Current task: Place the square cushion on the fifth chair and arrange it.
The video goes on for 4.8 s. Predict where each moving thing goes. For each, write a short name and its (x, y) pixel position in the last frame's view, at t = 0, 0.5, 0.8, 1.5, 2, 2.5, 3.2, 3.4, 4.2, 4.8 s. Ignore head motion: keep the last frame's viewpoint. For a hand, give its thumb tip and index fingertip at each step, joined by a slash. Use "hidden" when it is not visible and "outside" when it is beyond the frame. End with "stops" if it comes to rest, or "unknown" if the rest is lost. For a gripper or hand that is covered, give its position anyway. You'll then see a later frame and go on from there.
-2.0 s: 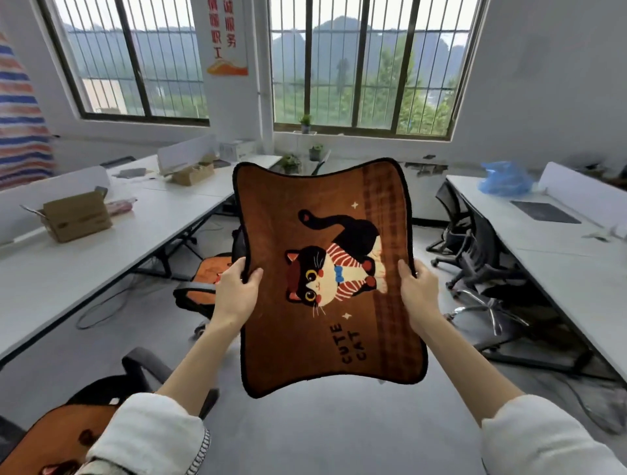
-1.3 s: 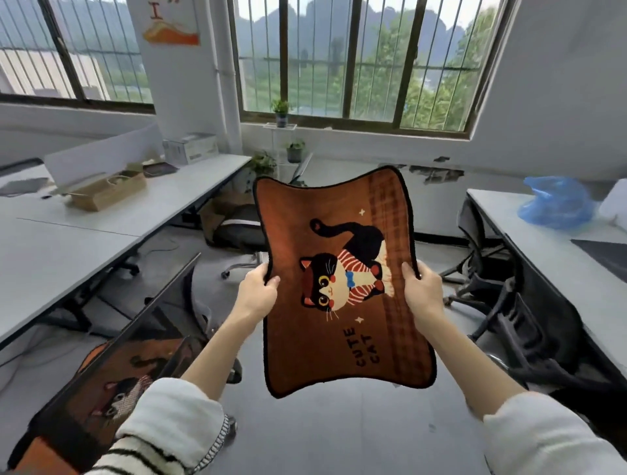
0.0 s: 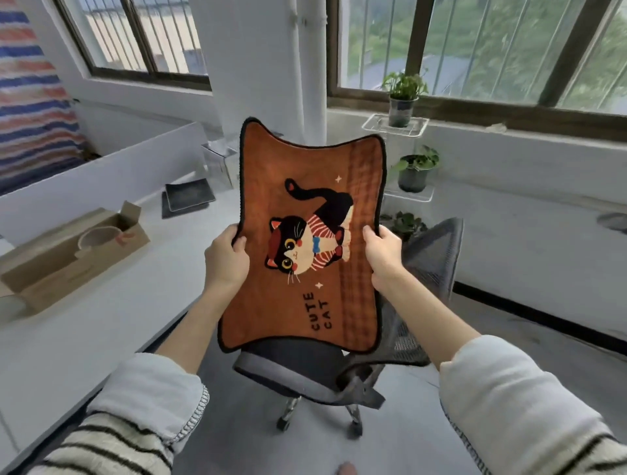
orange square cat cushion: (307, 243) (315, 265) (310, 296) (319, 307) stops
left hand: (239, 236)/(248, 234) (284, 248)/(288, 245) (286, 276)/(291, 275) (284, 288)/(286, 288) (284, 291)/(281, 289) (316, 279)/(314, 267) (337, 290)/(343, 281) (329, 294)/(334, 283) (315, 321)/(323, 313) (287, 327)/(292, 316)
right hand: (365, 227)/(353, 228) (349, 259)/(343, 260) (344, 297)/(339, 298) (365, 322)/(365, 326) (369, 332)/(381, 337) (359, 302)/(372, 296) (344, 297)/(350, 288) (344, 301)/(351, 293) (325, 326)/(333, 316) (332, 347)/(342, 337)

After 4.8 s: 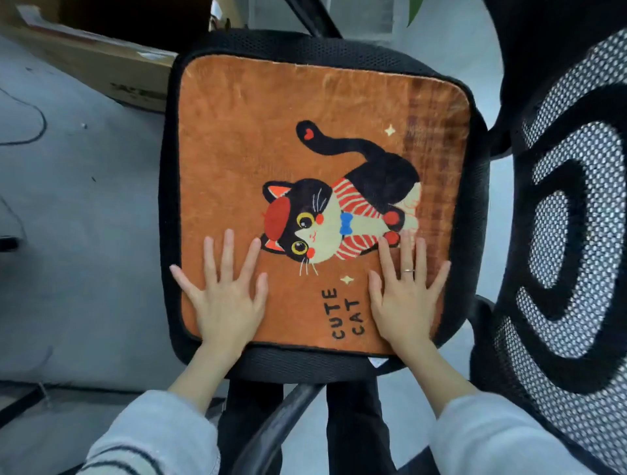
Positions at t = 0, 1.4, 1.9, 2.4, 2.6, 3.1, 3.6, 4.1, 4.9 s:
orange square cat cushion: (317, 208) (317, 208) (317, 208) (304, 224) (285, 227) (310, 218) (313, 202) (275, 238) (302, 229)
left hand: (259, 274)/(252, 239) (313, 315)/(303, 279) (233, 315)/(227, 272) (198, 328)/(193, 311) (230, 375)/(232, 386) (212, 244)/(201, 224) (183, 182)/(180, 182) (336, 328)/(344, 356) (168, 257)/(162, 242)
right hand: (377, 271)/(387, 237) (374, 299)/(376, 266) (376, 305)/(381, 298) (355, 323)/(353, 321) (379, 276)/(371, 273) (440, 299)/(430, 283) (446, 234)/(432, 216) (277, 92)/(262, 56) (443, 239)/(447, 233)

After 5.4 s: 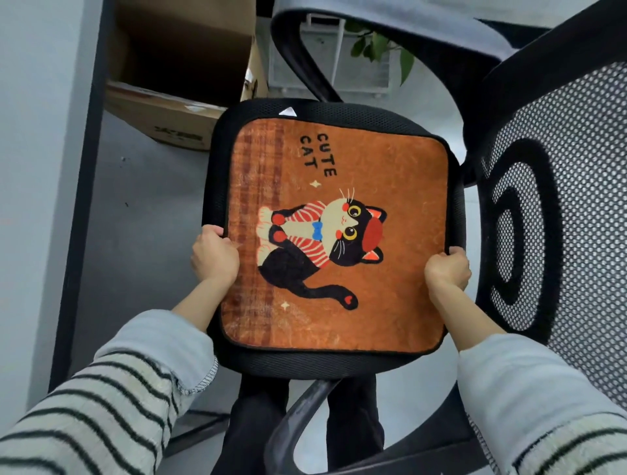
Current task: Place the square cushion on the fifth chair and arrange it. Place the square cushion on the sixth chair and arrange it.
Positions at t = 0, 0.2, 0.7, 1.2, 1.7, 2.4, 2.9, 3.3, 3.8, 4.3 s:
left hand: (222, 239)/(219, 232) (223, 239)/(216, 232) (220, 245)/(217, 240) (244, 279)/(228, 246) (247, 351)/(241, 313) outside outside outside outside outside
right hand: (446, 256)/(451, 248) (449, 252)/(449, 243) (446, 255)/(447, 248) (401, 286)/(423, 255) (381, 340)/(401, 314) outside outside outside outside outside

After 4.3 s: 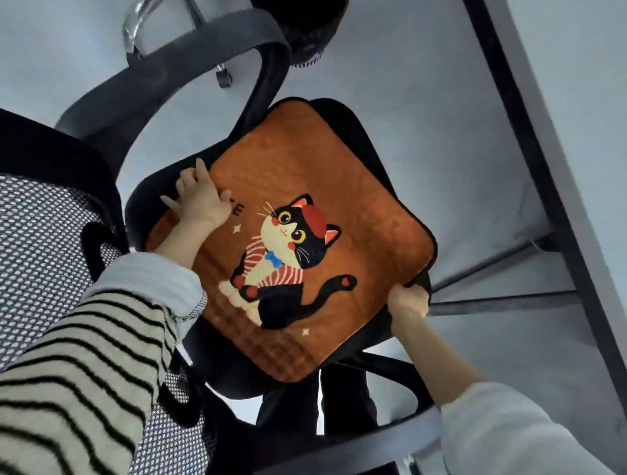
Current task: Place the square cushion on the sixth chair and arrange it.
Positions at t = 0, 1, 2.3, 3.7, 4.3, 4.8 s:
orange square cat cushion: (289, 243) (304, 234) (303, 245) (289, 244) (306, 226) (306, 226)
left hand: (226, 192)/(199, 161) (314, 309)/(323, 315) (215, 283)/(174, 267) (293, 304)/(236, 292) (311, 358)/(296, 344) (306, 365)/(275, 330)
right hand: (398, 290)/(401, 289) (287, 177)/(268, 165) (403, 194)/(390, 176) (391, 272)/(401, 238) (402, 330)/(398, 284) (393, 368)/(375, 310)

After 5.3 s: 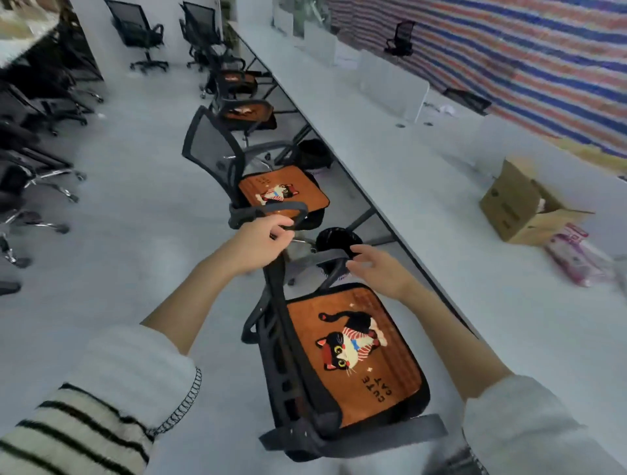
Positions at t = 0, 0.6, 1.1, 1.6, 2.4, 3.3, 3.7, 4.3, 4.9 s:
orange square cat cushion: (283, 192) (283, 192) (283, 192) (283, 192) (284, 191) (283, 172) (284, 184) (283, 196) (281, 194)
left hand: (293, 230)/(296, 221) (207, 184)/(216, 184) (214, 143)/(221, 146) (236, 142)/(241, 144) (262, 180)/(264, 175) (271, 174)/(270, 177) (266, 183)/(266, 188) (250, 187)/(249, 179) (245, 190)/(241, 187)
right hand: (346, 261)/(348, 246) (274, 188)/(281, 182) (258, 150)/(264, 153) (266, 158)/(274, 165) (301, 202)/(313, 207) (299, 161)/(298, 161) (298, 179)/(300, 181) (319, 195)/(323, 200) (316, 185)/(319, 188)

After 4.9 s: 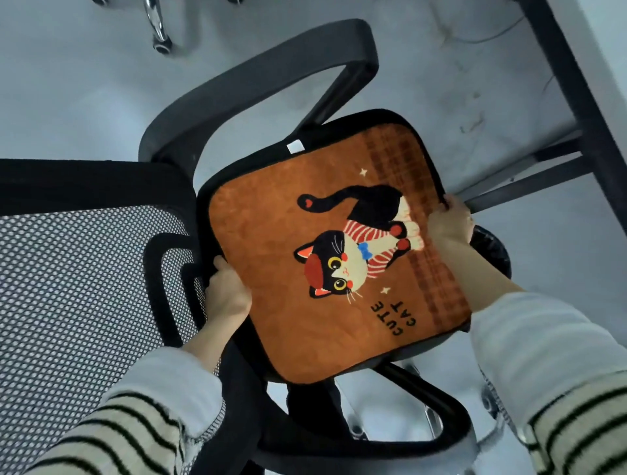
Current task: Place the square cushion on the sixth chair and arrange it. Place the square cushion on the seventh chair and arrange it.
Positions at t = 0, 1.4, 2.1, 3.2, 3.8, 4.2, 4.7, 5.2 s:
left hand: (236, 284)/(218, 262) (267, 302)/(251, 271) (297, 339)/(285, 285) (123, 304)/(166, 226) unknown
right hand: (443, 208)/(445, 196) (415, 307)/(452, 290) (384, 325)/(429, 291) (234, 314)/(268, 273) unknown

